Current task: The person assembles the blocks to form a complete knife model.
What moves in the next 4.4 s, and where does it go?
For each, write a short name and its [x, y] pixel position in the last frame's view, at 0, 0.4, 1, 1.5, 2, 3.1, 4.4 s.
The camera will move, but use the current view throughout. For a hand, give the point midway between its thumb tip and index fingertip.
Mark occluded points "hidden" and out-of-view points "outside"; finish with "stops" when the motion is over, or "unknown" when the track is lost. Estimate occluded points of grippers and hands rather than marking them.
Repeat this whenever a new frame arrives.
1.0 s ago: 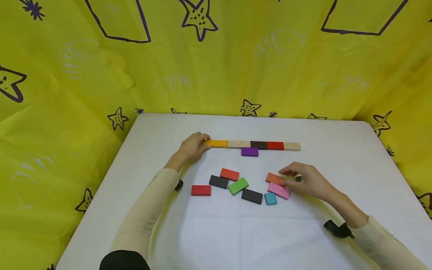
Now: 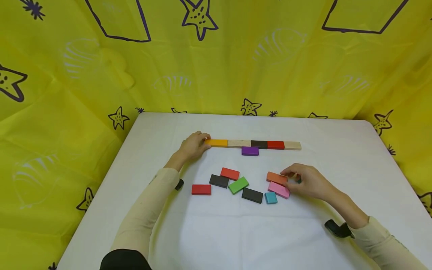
orange block: [277, 178] [277, 177] [276, 173] [274, 164] [271, 157] [268, 153] [267, 151]
right hand: [288, 181] [287, 180] [286, 176] [284, 168] [280, 160] [277, 155] [275, 154]

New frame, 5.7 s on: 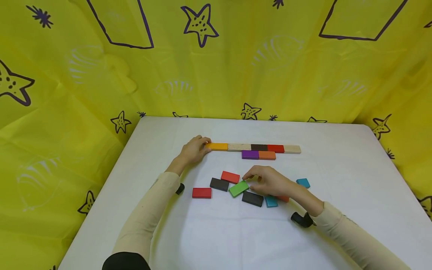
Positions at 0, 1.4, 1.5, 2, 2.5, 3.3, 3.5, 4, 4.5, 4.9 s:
green block: [238, 188] [242, 187] [244, 185] [248, 178] [252, 167] [251, 165] [251, 165] [251, 163] stops
right hand: [250, 184] [252, 187] [253, 186] [258, 179] [262, 170] [260, 167] stops

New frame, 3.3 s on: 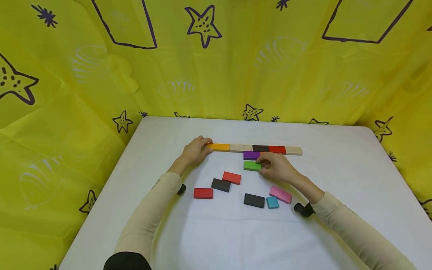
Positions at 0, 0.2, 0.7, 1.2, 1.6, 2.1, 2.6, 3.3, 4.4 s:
right hand: [261, 168] [262, 168] [262, 167] [262, 166] [262, 166] [267, 172] [280, 182] [288, 195] [291, 196]

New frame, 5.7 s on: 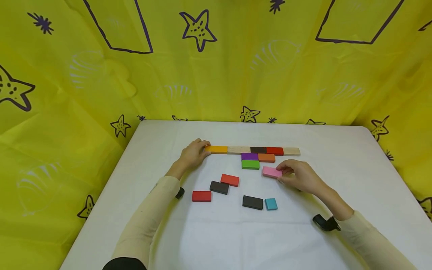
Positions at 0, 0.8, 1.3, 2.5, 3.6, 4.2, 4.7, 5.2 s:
pink block: [272, 173] [270, 168] [269, 167] [268, 164] stops
right hand: [281, 176] [279, 171] [278, 170] [277, 167] [272, 174] [264, 195] [262, 205] [262, 206]

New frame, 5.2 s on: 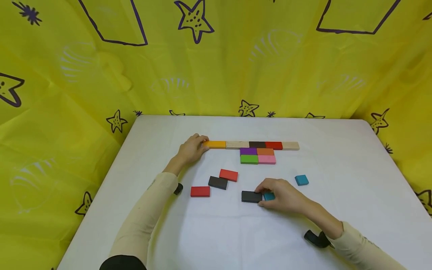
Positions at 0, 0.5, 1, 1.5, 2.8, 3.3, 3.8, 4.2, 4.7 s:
black block: [252, 197] [252, 194] [253, 183] [251, 174] [250, 168] stops
right hand: [261, 200] [261, 196] [262, 186] [260, 176] [259, 171] [260, 170] [259, 170] [253, 171] [255, 171]

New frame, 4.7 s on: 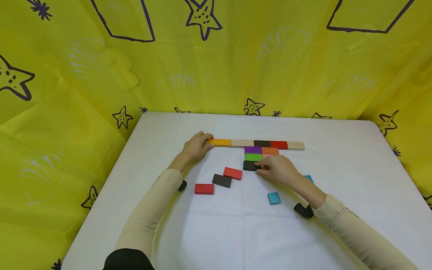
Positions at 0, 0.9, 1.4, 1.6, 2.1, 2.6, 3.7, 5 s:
red block: [233, 173] [233, 173] [233, 173] [233, 173] [233, 173] [235, 174] [257, 173] [274, 169]
right hand: [259, 170] [260, 169] [245, 172] [242, 173] [240, 177] [244, 178] [266, 177] [283, 172]

